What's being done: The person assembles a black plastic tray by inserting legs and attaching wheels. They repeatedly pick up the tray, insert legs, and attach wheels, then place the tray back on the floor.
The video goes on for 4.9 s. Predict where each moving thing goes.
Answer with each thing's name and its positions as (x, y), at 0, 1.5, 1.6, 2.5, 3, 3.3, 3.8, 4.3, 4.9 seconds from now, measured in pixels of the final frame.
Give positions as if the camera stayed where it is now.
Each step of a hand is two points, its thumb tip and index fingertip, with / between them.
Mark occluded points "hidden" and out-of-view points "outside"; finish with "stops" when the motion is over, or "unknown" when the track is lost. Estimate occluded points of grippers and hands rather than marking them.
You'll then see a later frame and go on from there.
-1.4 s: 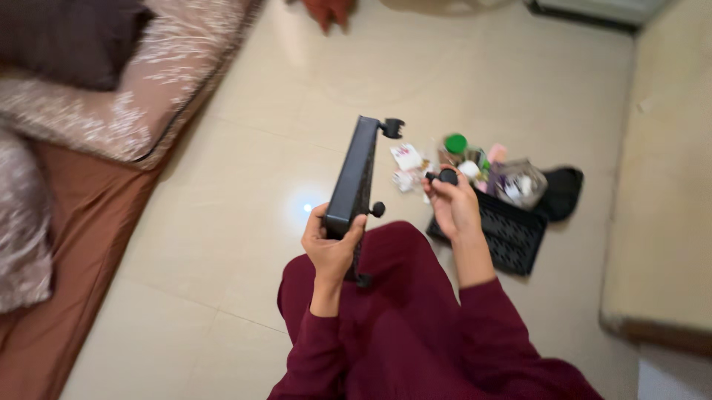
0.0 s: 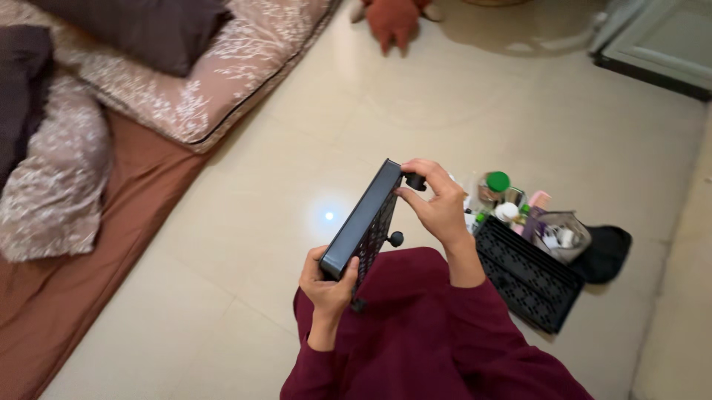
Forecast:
black perforated plastic tray: (365, 228) (442, 242) (447, 245) (340, 169) (281, 173) (282, 177) (297, 185) (419, 230) (398, 214)
black caster wheel: (415, 180) (515, 303) (521, 301) (509, 305) (494, 309) (494, 309) (494, 309) hidden hidden
black caster wheel: (358, 304) (466, 315) (470, 319) (422, 281) (392, 265) (384, 280) (417, 273) (505, 302) (518, 270)
black caster wheel: (396, 239) (505, 254) (508, 259) (446, 186) (395, 174) (390, 189) (398, 204) (494, 286) (485, 268)
left hand: (355, 258)/(336, 250) (413, 261)/(392, 252) (417, 261)/(397, 253) (379, 244)/(342, 211) (336, 230)/(295, 210) (335, 236)/(302, 215) (341, 244)/(307, 220) (427, 283)/(409, 252) (407, 278)/(384, 243)
right hand: (396, 190)/(405, 167) (529, 301)/(529, 296) (531, 306)/(530, 299) (416, 236)/(409, 216) (393, 288)/(396, 254) (373, 292)/(372, 270) (406, 281)/(404, 257) (517, 295)/(511, 292) (485, 279)/(491, 258)

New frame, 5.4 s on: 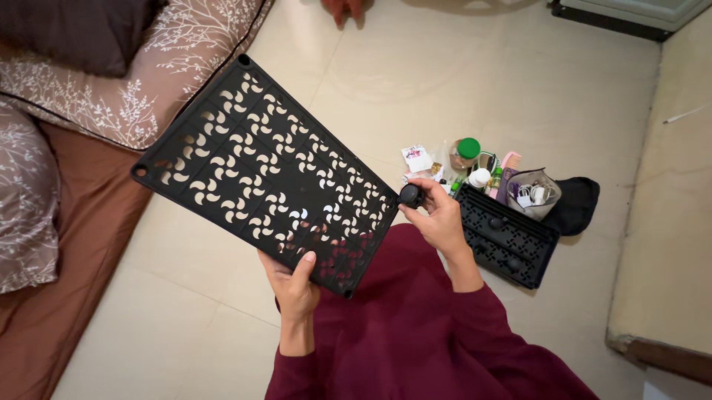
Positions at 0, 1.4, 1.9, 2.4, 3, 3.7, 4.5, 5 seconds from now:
black perforated plastic tray: (270, 178) (364, 205) (378, 204) (361, 182) (335, 195) stops
black caster wheel: (411, 196) (482, 261) hidden hidden hidden hidden hidden hidden
left hand: (311, 253)/(272, 223) (376, 256)/(355, 228) (391, 257)/(371, 229) (342, 232)/(351, 226) (257, 208)/(250, 207) (287, 228)/(287, 227) (278, 228)/(285, 227) (287, 228)/(294, 227)
right hand: (401, 208)/(410, 181) (481, 257)/(490, 248) (502, 258)/(510, 249) (464, 154)/(434, 144) (389, 183)/(389, 167) (378, 192)/(380, 183) (391, 201)/(390, 195) (394, 208)/(395, 201)

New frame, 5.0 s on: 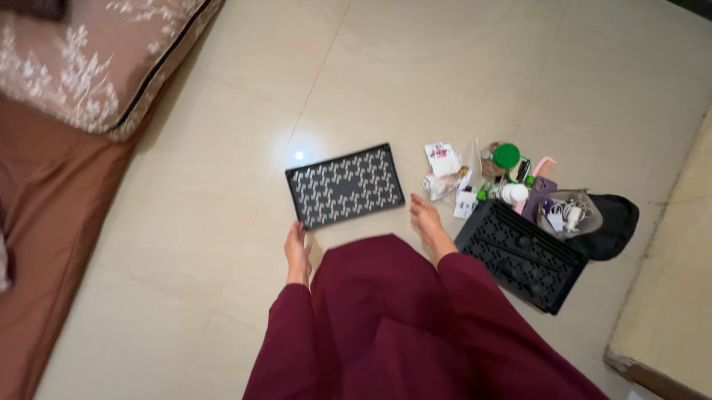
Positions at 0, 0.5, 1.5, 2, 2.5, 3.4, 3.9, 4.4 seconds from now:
black perforated plastic tray: (345, 187) (352, 195) (513, 245) (508, 246) (511, 244) (508, 247) (515, 243) (472, 222)
left hand: (291, 226)/(297, 220) (304, 224)/(301, 220) (453, 231)/(447, 219) (441, 235)/(432, 221) (416, 262)/(416, 251) (448, 229)/(441, 214) (453, 226)/(458, 211) (381, 218)/(381, 200)
right hand: (412, 204)/(411, 193) (404, 204)/(409, 196) (551, 294)/(554, 287) (539, 296)/(543, 290) (533, 326)/(532, 314) (543, 288)/(552, 283) (544, 290)/(549, 284) (534, 274)/(543, 256)

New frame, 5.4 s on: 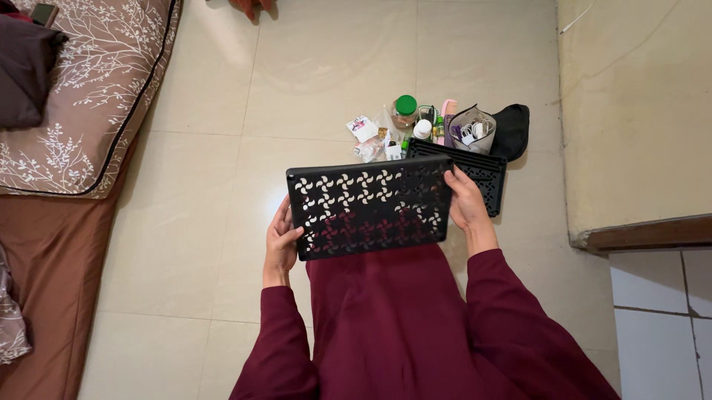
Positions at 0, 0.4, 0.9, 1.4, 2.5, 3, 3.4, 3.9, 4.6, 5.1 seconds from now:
black perforated plastic tray: (370, 207) (361, 204) (358, 178) (352, 165) (332, 165) (332, 169) (333, 177) (337, 180) (347, 159) (353, 153)
black caster wheel: hidden hidden hidden (432, 198) (363, 116) (363, 122) (363, 134) (350, 131) (400, 95) (394, 69)
left hand: (302, 229)/(293, 195) (311, 214)/(311, 205) (342, 195)/(337, 190) (351, 189)/(340, 181) (345, 167)/(322, 146) (348, 167)/(324, 136) (351, 175)/(326, 139) (340, 169)/(323, 138) (277, 146)/(305, 124) (346, 175)/(337, 159)
right hand: (448, 172)/(438, 159) (438, 163)/(433, 152) (446, 202)/(449, 193) (430, 202)/(430, 191) (365, 137)/(367, 106) (362, 143)/(365, 112) (362, 150)/(362, 117) (360, 140)/(355, 105) (393, 83)/(378, 93) (387, 71)/(371, 82)

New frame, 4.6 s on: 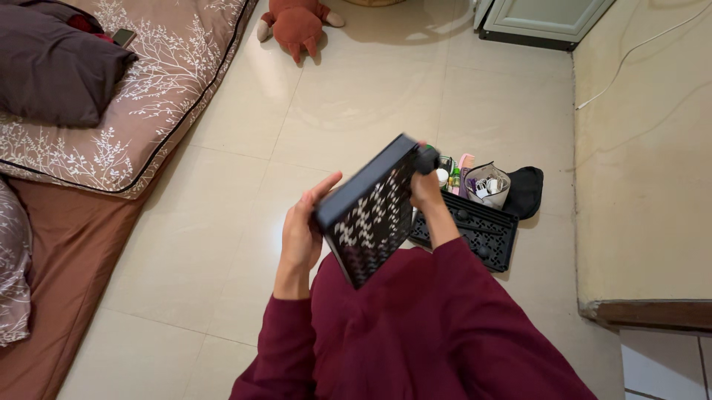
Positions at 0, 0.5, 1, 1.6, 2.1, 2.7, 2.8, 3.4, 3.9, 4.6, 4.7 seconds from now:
black perforated plastic tray: (369, 211) (375, 205) (380, 195) (387, 197) (383, 197) (364, 194) (363, 194) (362, 199) (364, 207) (373, 201) (379, 204)
black caster wheel: (462, 216) (462, 216) (462, 216) (467, 218) (467, 198) (445, 159) (411, 166) (385, 181) (385, 184) (374, 180) (380, 160)
black caster wheel: (426, 160) (422, 136) (417, 136) (415, 154) (413, 143) (396, 121) (395, 117) (394, 127) (394, 136) (411, 121) (417, 121)
left hand: (310, 192)/(337, 176) (368, 226)/(362, 210) (376, 226)/(370, 218) (380, 218)/(374, 215) (374, 217)/(369, 211) (357, 209)/(353, 196) (357, 205)/(353, 194) (364, 211)/(360, 199) (372, 214)/(361, 194) (367, 198)/(360, 180) (367, 193)/(360, 174)
right hand: (419, 148)/(404, 154) (415, 136)/(399, 143) (481, 215)/(479, 210) (459, 241)/(461, 231) (460, 214)/(463, 206) (439, 183)/(445, 163) (412, 190)/(417, 166) (393, 200)/(397, 176) (391, 205)/(393, 182) (421, 180)/(413, 173) (415, 183)/(394, 190)

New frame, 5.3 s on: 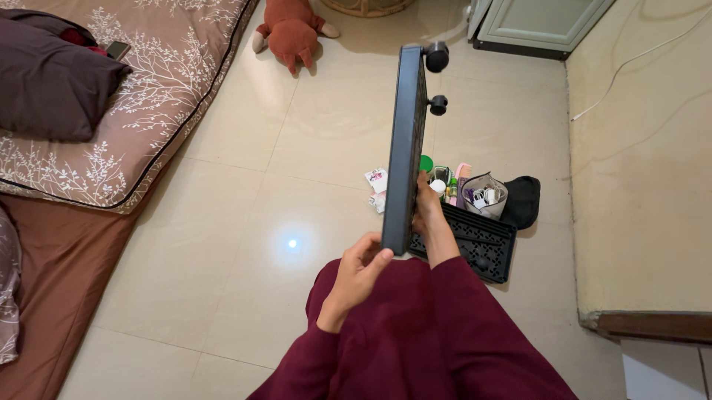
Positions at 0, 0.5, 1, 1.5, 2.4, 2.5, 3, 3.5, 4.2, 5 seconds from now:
black perforated plastic tray: (406, 153) (397, 170) (406, 195) (411, 203) (381, 200) (377, 200) (359, 213) (347, 231) (386, 198) (406, 221)
black caster wheel: hidden hidden (491, 287) (471, 273) (397, 197) (391, 197) (377, 199) (371, 206) (441, 122) (457, 173)
black caster wheel: (436, 57) (427, 85) (439, 131) (439, 146) (415, 116) (409, 116) (394, 137) (399, 162) (414, 209) (428, 248)
black caster wheel: (438, 104) (436, 149) (454, 182) (453, 192) hidden hidden hidden hidden (388, 302) (403, 299)
left hand: (390, 249)/(393, 242) (367, 220)/(366, 202) (362, 229)/(365, 219) (374, 229)/(374, 221) (348, 211)/(355, 194) (345, 211)/(352, 193) (340, 211)/(343, 192) (330, 202)/(341, 190) (362, 234)/(361, 213) (391, 241)/(390, 228)
right hand: (424, 172)/(404, 181) (435, 199)/(411, 208) (487, 277)/(491, 268) (465, 279)/(472, 268) (396, 215)/(402, 182) (390, 213)/(395, 181) (379, 214)/(379, 182) (369, 235)/(360, 171) (426, 134)/(411, 132) (501, 260)/(504, 251)

